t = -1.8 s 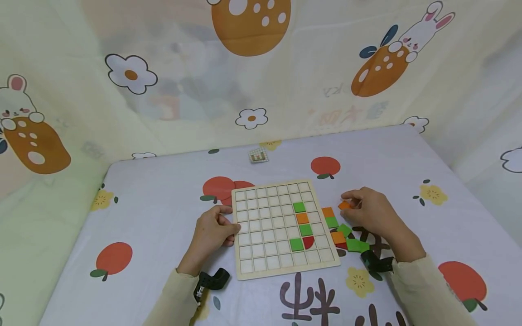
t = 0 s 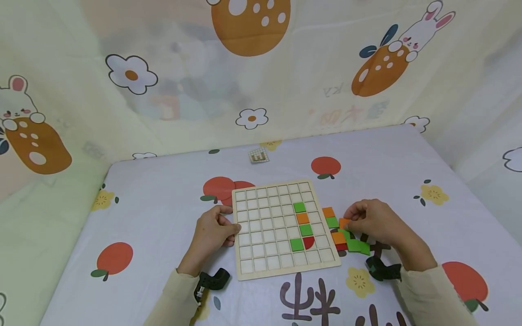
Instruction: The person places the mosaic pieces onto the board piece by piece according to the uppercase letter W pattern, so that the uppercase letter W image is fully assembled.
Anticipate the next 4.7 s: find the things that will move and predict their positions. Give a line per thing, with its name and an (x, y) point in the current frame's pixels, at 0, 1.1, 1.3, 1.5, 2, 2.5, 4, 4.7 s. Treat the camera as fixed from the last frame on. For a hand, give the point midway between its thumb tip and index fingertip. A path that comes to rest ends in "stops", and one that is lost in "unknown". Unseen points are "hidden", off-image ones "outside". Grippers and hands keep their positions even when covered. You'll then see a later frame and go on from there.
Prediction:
orange square tile: (344, 223) (335, 212) (335, 212) (331, 210) (306, 213) (287, 219) (279, 221) (279, 221)
right hand: (349, 222) (341, 212) (340, 212) (336, 211) (314, 213) (297, 218) (297, 211) (337, 229)

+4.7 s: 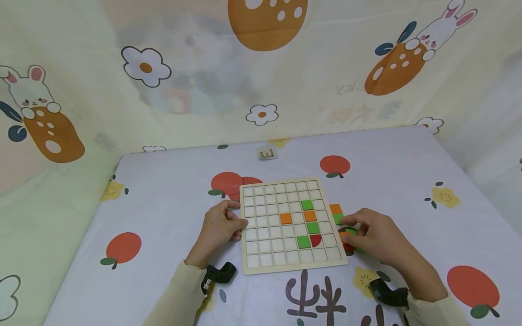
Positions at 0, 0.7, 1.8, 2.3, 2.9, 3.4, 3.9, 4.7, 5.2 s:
orange square tile: (346, 236) (346, 238) (349, 235) (348, 226) (345, 221) (317, 230) (300, 237) (291, 241) (290, 243)
right hand: (345, 228) (348, 237) (349, 236) (350, 224) (346, 220) (323, 230) (307, 235) (297, 241) (296, 243)

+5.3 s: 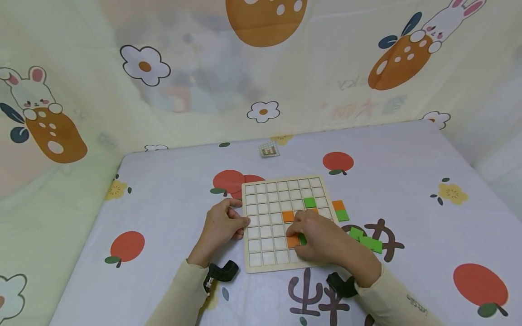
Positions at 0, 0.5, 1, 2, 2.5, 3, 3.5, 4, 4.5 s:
right hand: (299, 241) (299, 240) (301, 240) (335, 214) (349, 214) (349, 216) (350, 218) (351, 213) (347, 216)

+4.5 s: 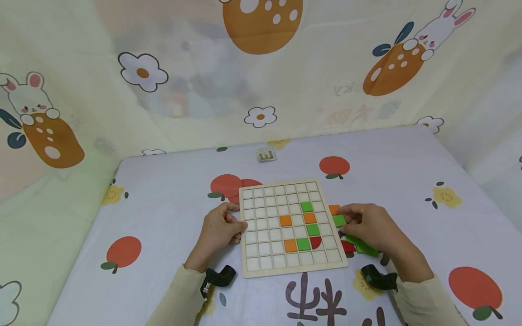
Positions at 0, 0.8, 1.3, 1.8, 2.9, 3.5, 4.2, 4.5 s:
green square tile: (339, 220) (335, 219) (311, 225) (293, 231) (288, 232) stops
right hand: (344, 220) (339, 220) (317, 224) (299, 230) (294, 230) (294, 230) (299, 225) (319, 220)

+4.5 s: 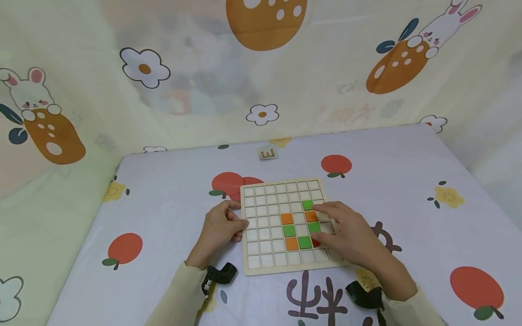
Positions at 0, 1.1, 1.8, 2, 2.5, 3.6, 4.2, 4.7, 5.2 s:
green square tile: hidden (364, 246) (359, 242) (353, 241) (320, 236) (282, 241) (280, 243) stops
right hand: (320, 218) (364, 241) (360, 242) (354, 240) (323, 236) (288, 242) stops

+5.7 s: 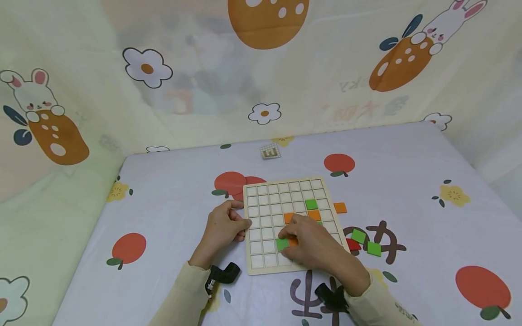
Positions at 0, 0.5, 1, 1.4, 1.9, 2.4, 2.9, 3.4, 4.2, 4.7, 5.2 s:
red quarter-circle tile: (354, 244) (354, 244) (354, 244) (354, 244) (354, 244) (353, 244) (356, 246) (353, 248) (351, 251) (350, 253) (350, 255)
right hand: (289, 243) (289, 242) (289, 242) (305, 237) (346, 235) (354, 241) (358, 247) (357, 252) (351, 250) (351, 254) (354, 257)

